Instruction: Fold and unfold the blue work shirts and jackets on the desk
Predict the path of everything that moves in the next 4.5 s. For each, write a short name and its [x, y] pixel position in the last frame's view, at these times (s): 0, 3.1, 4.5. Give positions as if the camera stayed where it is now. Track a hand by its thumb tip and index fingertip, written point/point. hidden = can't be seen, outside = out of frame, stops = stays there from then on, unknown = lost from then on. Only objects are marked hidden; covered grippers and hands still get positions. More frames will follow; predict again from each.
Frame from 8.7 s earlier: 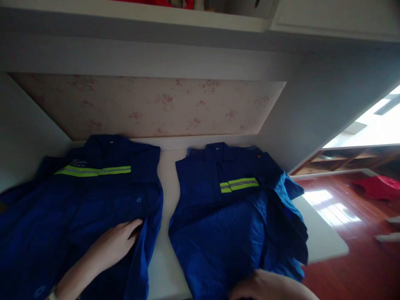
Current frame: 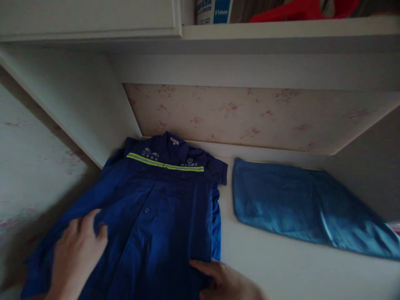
light blue short-sleeved work shirt: [303, 204] [180, 209] [156, 234]
right hand: outside/[188, 265] [224, 187]/[212, 192] unknown

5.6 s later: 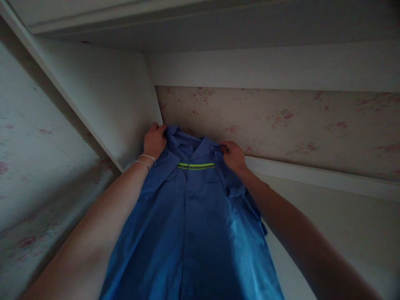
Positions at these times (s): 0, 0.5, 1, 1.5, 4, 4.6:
light blue short-sleeved work shirt: [191, 221] [192, 249] [192, 249] [192, 249] hidden outside
left hand: [163, 137]/[165, 131] [186, 187]/[189, 179] [130, 275]/[123, 260] [132, 273]/[129, 259] outside outside
right hand: [224, 151]/[219, 146] [225, 193]/[228, 177] [280, 210]/[277, 204] [296, 277]/[283, 273] unknown

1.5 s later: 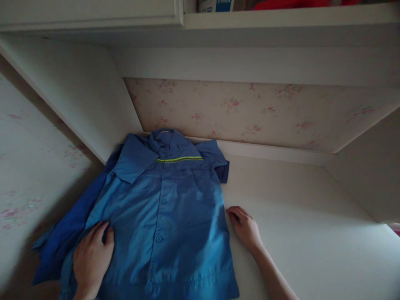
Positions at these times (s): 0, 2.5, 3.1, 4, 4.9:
light blue short-sleeved work shirt: [162, 217] hidden [261, 248] [248, 230] [245, 216]
left hand: [111, 228]/[109, 223] [284, 288]/[287, 268] [216, 248]/[218, 256] [191, 182]/[190, 180] [185, 172]/[171, 169]

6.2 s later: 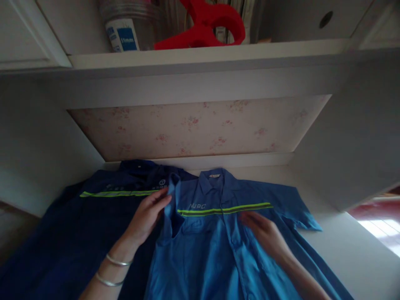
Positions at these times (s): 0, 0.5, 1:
left hand: [171, 196]/[173, 190] [195, 226]/[194, 212] [193, 224]/[194, 211]
right hand: [244, 214]/[239, 212] [285, 194]/[292, 198] [275, 183]/[281, 186]

